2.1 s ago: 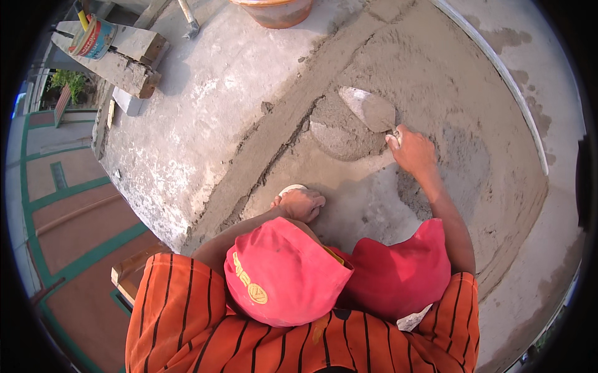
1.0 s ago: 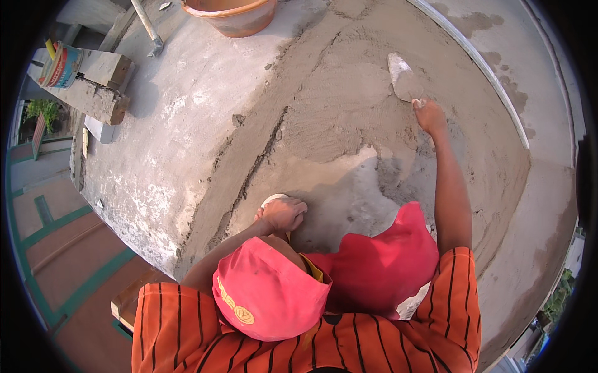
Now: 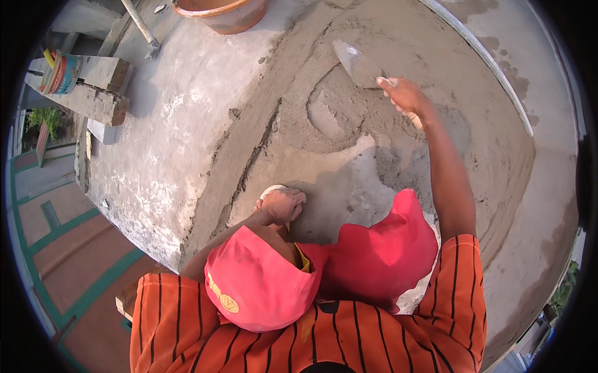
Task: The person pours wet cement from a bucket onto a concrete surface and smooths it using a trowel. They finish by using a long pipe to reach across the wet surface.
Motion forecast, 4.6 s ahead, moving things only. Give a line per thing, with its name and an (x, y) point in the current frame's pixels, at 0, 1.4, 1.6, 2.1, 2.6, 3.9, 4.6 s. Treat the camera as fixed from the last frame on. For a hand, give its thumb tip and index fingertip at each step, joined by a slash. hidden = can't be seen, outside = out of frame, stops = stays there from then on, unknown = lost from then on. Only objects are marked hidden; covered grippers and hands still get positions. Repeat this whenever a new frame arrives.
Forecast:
metal trowel with wooden handle: (364, 71) (375, 158) (355, 162) (441, 215) (434, 172) (343, 152) (452, 217)
left hand: (298, 206)/(299, 203) (293, 204)/(296, 201) (291, 203)/(294, 201) (289, 197)/(291, 196) (291, 198)/(293, 195) (292, 198)/(294, 196) (294, 194)/(296, 189)
right hand: (374, 89)/(383, 91) (378, 187)/(380, 187) (368, 190)/(370, 186) (434, 225)/(428, 229) (407, 198)/(416, 197) (352, 190)/(359, 181) (441, 235)/(444, 235)

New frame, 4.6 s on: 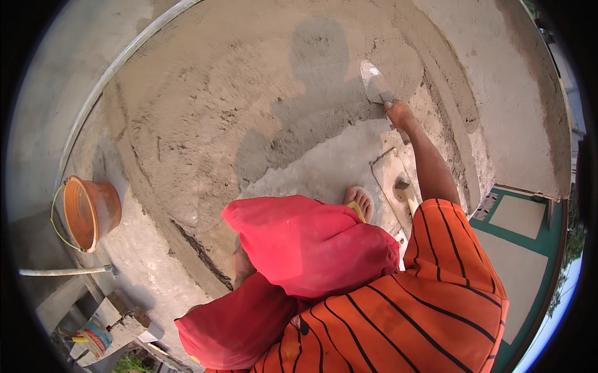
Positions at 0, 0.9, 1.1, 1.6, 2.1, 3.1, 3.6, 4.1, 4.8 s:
metal trowel with wooden handle: (377, 89) (249, 123) (251, 112) (187, 231) (237, 127) (252, 130) (227, 160) (304, 96) (159, 159)
left hand: (256, 242)/(254, 237) (298, 319)/(283, 296) (295, 323)/(281, 303) (276, 372)/(261, 372) (281, 352)/(273, 333) (277, 345)/(270, 327) (290, 354)/(284, 337) (286, 346)/(272, 330) (268, 368)/(253, 359)
right hand: (388, 111)/(393, 106) (277, 138)/(275, 148) (265, 129)/(270, 138) (202, 222)/(213, 222) (261, 132)/(268, 142) (275, 144)/(279, 152) (251, 170)/(260, 173) (321, 113)/(322, 125) (178, 163)/(187, 165)

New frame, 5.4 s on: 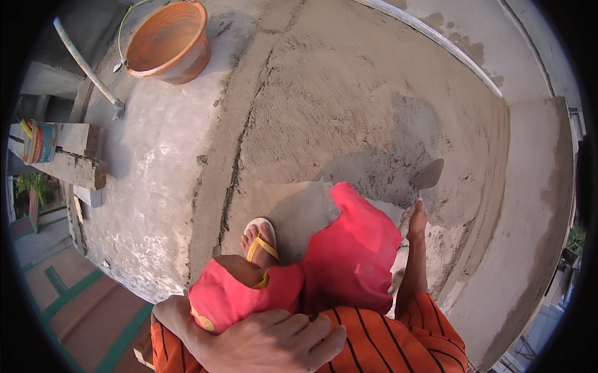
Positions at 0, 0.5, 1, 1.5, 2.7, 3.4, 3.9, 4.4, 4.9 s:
metal trowel with wooden handle: (426, 178) (283, 71) (426, 152) (295, 59) (402, 135) (329, 162) (424, 206) (344, 167) (419, 171)
left hand: (319, 342)/(318, 338) (308, 363)/(317, 351) (312, 355)/(321, 340) (299, 365)/(311, 352) (328, 347)/(345, 322) (333, 347)/(349, 320) (349, 336)/(358, 309) (343, 338)/(357, 310) (342, 342)/(360, 314)
right hand: (417, 194)/(410, 200) (300, 90)/(301, 100) (419, 167)/(411, 174) (311, 74)/(311, 85) (399, 156)/(392, 165) (347, 190)/(344, 189) (421, 225)/(415, 230) (352, 197)/(348, 200) (411, 193)/(407, 197)

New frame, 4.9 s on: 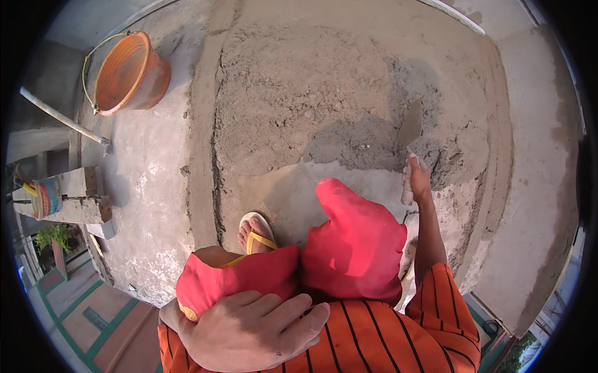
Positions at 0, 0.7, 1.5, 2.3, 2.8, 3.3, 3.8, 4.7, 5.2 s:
metal trowel with wooden handle: (410, 131) (376, 121) (348, 109) (408, 160) (447, 189) (400, 107) (457, 154) (457, 138) (411, 108)
left hand: (312, 334)/(324, 304) (318, 324)/(324, 293) (317, 322)/(315, 292) (340, 276)/(351, 248) (373, 221)/(386, 196) (364, 210)/(364, 192) (358, 225)/(361, 205) (340, 233)/(345, 212) (356, 219)/(357, 196)
right hand: (407, 156)/(404, 162) (388, 145)/(385, 153) (365, 136)/(363, 146) (409, 195)/(412, 194) (445, 207)/(438, 212) (408, 134)/(400, 142) (448, 170)/(440, 173) (452, 153)/(444, 157) (419, 129)/(412, 137)

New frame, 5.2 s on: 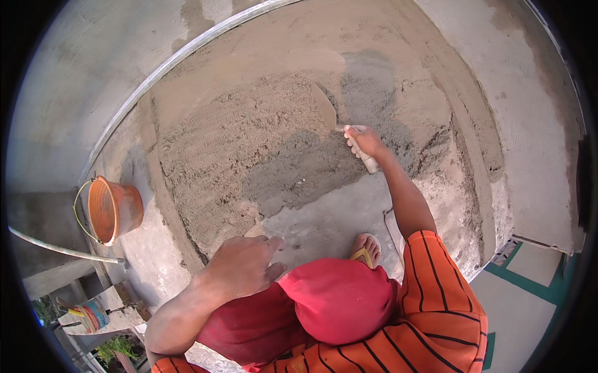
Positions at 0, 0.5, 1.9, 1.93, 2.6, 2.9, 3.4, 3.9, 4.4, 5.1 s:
metal trowel with wooden handle: (328, 114) (387, 107) (444, 135) (442, 133) (455, 149) (450, 127) (434, 159) (463, 170) (365, 177) (450, 189)
left hand: (281, 267)/(277, 247) (284, 264)/(280, 245) (297, 261)/(296, 242) (297, 260)/(296, 241) (287, 268)/(290, 248) (291, 263)/(289, 245) (295, 262)/(294, 245) (283, 280)/(282, 259) (282, 285)/(293, 266) (288, 276)/(287, 256)
right hand: (347, 128)/(347, 139) (396, 128)/(392, 138) (443, 155)/(447, 152) (443, 155)/(447, 152) (463, 163)/(462, 169) (450, 137)/(447, 144) (439, 184)/(446, 182) (447, 184)/(451, 183) (376, 208)/(383, 201) (448, 205)/(446, 206)

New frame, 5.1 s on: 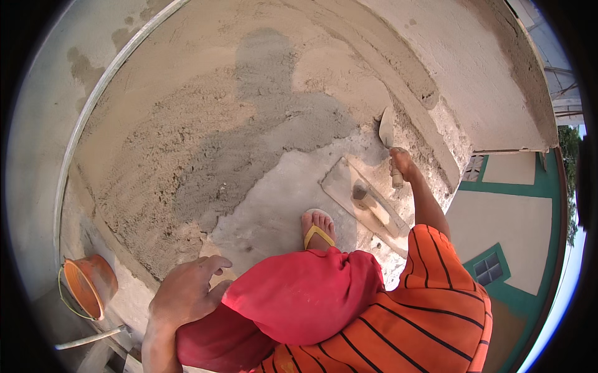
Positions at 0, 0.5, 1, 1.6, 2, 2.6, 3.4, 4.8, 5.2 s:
metal trowel with wooden handle: (388, 133) (382, 138) (352, 68) (196, 145) (151, 173) (196, 247) (292, 66) (158, 97) (337, 58)
left hand: (230, 287)/(224, 268) (235, 280)/(228, 261) (224, 293)/(228, 271) (237, 296)/(229, 276) (247, 316)/(240, 294) (267, 346)/(259, 344) (260, 359)/(252, 355) (212, 336)/(213, 329) (199, 305)/(190, 289)
right hand: (391, 150)/(390, 151) (385, 148)/(378, 149) (343, 77)/(341, 81) (209, 159)/(218, 154) (189, 218)/(180, 195) (225, 242)/(221, 227) (293, 79)/(301, 76) (173, 98)/(179, 87) (337, 72)/(342, 72)

